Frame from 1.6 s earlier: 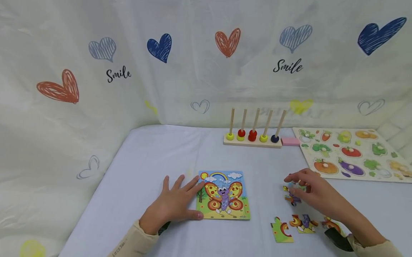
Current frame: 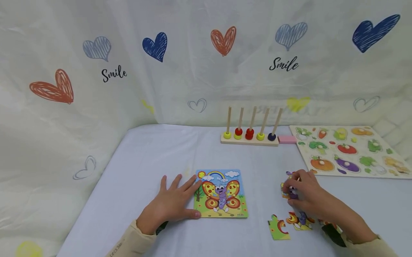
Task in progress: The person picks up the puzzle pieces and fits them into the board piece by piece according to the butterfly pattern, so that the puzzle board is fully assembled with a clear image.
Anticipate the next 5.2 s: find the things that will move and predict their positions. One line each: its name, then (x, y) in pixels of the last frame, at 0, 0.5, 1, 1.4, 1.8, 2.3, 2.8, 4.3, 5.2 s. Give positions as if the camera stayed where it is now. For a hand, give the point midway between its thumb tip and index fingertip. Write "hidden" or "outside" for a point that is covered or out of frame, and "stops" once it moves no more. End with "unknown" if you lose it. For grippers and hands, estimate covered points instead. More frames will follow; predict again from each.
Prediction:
butterfly face puzzle piece: (291, 191) (291, 192) (290, 190) (282, 190) (259, 189) (241, 188) (224, 187) (221, 190) (221, 192)
right hand: (291, 200) (290, 199) (290, 193) (282, 190) (259, 188) (240, 183) (225, 184) (221, 183) (241, 182)

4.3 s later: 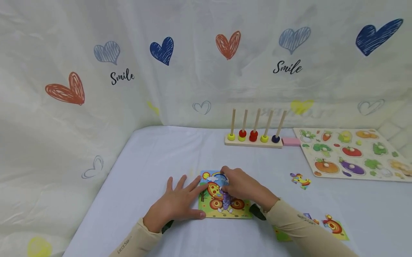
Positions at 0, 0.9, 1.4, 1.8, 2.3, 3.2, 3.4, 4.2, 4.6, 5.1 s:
right hand: (226, 184) (245, 183) (257, 182) (268, 178) (281, 173) (294, 176) (294, 177) (298, 177) (297, 179) (296, 180)

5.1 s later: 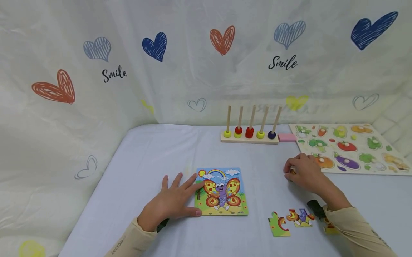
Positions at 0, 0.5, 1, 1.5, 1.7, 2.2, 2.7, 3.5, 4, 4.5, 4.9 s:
yellow upper wing puzzle piece: (293, 171) (294, 171) (293, 175) (283, 173) (275, 176) (256, 184) (240, 186) (233, 187) stops
right hand: (291, 176) (291, 175) (296, 175) (283, 169) (275, 172) (257, 181) (244, 184) (234, 186) (234, 187) (233, 187) (237, 183)

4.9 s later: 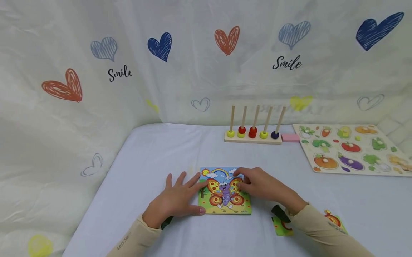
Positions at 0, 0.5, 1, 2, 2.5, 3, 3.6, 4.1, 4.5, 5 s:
green corner puzzle piece with red arc: (282, 226) (282, 226) (282, 226) (282, 224) (282, 223) (281, 223) (264, 213) (243, 200) (228, 197) (214, 197)
right hand: (240, 183) (255, 185) (271, 199) (281, 228) (282, 228) (280, 225) (265, 208) (247, 197) (234, 194) (221, 193)

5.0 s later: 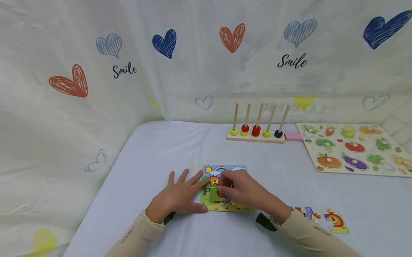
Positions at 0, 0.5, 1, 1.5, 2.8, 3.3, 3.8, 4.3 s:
green corner puzzle piece with red arc: (217, 194) (212, 196) stops
right hand: (224, 190) (220, 193) (218, 194) (213, 192) (235, 204) (272, 205) (298, 212) (307, 217)

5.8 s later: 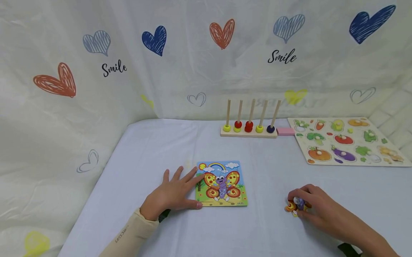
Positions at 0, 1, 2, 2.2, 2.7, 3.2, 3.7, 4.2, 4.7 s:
purple butterfly body puzzle piece: (297, 206) (285, 204) (238, 191) (231, 190) (222, 191) stops
right hand: (298, 209) (288, 203) (245, 190) (236, 190) (225, 190) (226, 191) (230, 190) (253, 192) (284, 196)

